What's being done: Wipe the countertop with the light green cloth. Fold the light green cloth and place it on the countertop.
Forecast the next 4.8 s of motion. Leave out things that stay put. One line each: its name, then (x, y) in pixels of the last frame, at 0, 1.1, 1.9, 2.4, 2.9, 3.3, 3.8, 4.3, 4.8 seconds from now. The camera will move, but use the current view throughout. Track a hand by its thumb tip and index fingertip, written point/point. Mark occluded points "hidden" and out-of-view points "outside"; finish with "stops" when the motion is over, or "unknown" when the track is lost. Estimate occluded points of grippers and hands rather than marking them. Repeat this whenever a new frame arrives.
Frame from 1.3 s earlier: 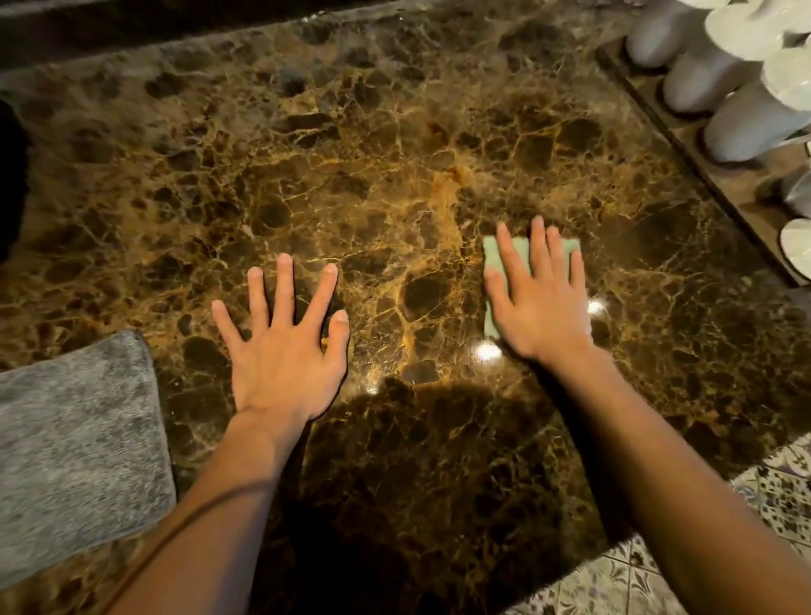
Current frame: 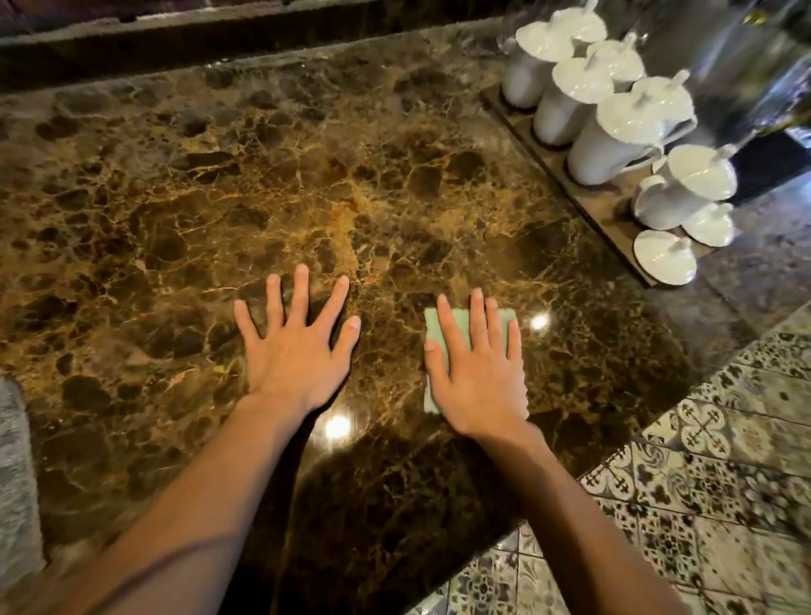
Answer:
light green cloth: (471, 355) (488, 501) (532, 247) (569, 390) (598, 306) (582, 459) outside outside outside
left hand: (354, 315)/(341, 274) (357, 317)/(340, 277) (357, 317)/(343, 276) (359, 317)/(340, 279) (358, 321)/(339, 282) (385, 446)/(369, 406) outside outside outside
right hand: (437, 341)/(450, 298) (450, 493)/(462, 437) (505, 236)/(513, 208) (537, 375)/(540, 330) (570, 294)/(573, 261) (549, 449)/(558, 405) outside/(280, 605) outside outside

